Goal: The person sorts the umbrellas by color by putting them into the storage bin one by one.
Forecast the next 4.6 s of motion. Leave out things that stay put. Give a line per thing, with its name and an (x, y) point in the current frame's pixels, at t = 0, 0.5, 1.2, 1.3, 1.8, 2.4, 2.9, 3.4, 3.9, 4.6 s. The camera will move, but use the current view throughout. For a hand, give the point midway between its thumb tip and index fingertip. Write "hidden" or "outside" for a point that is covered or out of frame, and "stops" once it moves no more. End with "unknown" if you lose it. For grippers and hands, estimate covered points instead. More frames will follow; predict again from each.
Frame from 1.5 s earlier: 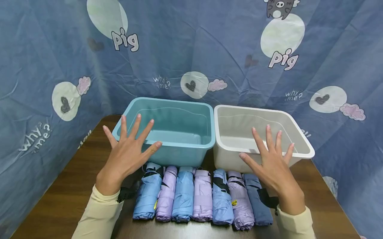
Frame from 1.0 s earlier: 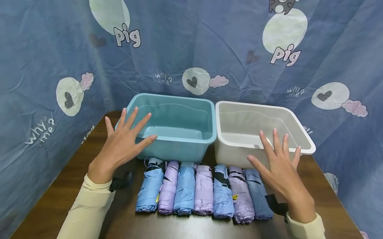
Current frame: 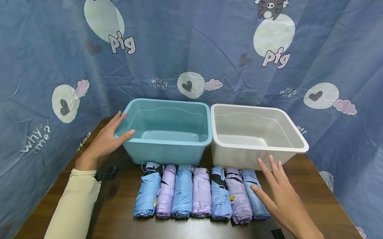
periwinkle blue folded umbrella: (254, 195) (254, 195) (254, 195) (255, 192) (256, 192) (260, 192) (263, 190) (255, 184) (238, 155) (201, 118)
right hand: (249, 172) (248, 175) (242, 182) (242, 182) (243, 185) (248, 185) (252, 183) (245, 178) (230, 149) (192, 111)

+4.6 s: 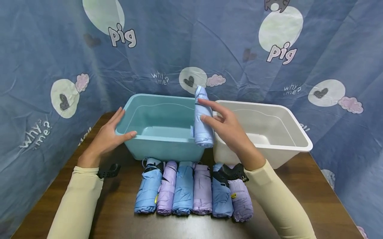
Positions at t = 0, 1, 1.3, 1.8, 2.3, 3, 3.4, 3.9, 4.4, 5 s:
periwinkle blue folded umbrella: (203, 117) (161, 111) (155, 117) (152, 123) (148, 131) stops
right hand: (194, 109) (157, 99) (149, 105) (143, 120) (144, 119) (149, 115) (164, 115) (185, 118) (211, 135) (224, 159)

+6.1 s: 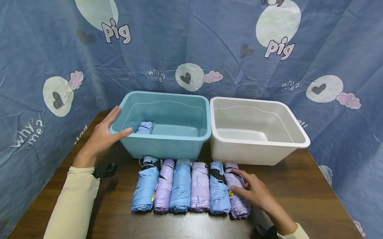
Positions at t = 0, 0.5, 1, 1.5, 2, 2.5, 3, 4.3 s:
lilac folded umbrella: (237, 190) (237, 190) (237, 189) (241, 189) (247, 186) (249, 187) (250, 174) (235, 114)
right hand: (225, 177) (222, 178) (223, 179) (229, 177) (236, 173) (238, 173) (242, 162) (228, 103)

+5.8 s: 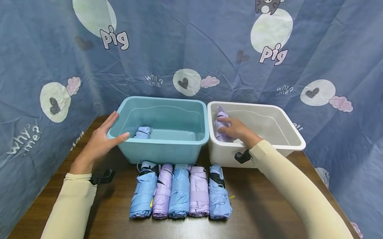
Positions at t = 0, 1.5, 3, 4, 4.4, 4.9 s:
lilac folded umbrella: (223, 127) (219, 135) stops
right hand: (213, 124) (212, 126) (221, 136) (215, 170) (212, 176) (209, 181)

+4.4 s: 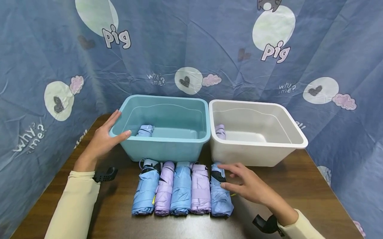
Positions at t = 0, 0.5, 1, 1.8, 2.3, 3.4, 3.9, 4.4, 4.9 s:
light blue folded umbrella with black patch: (220, 190) (220, 190) (220, 190) (220, 189) (223, 188) (223, 188) (215, 187) (201, 176) (181, 154)
right hand: (214, 174) (211, 178) (205, 179) (204, 181) (207, 180) (205, 180) (197, 180) (183, 169) (163, 148)

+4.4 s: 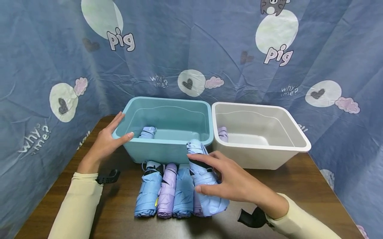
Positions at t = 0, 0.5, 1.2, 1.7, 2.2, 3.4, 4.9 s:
light blue folded umbrella with black patch: (205, 179) (185, 156) (172, 129) (166, 118) (163, 121) (162, 129) (163, 135)
right hand: (187, 171) (167, 150) (156, 121) (153, 108) (153, 110) (154, 121) (180, 121)

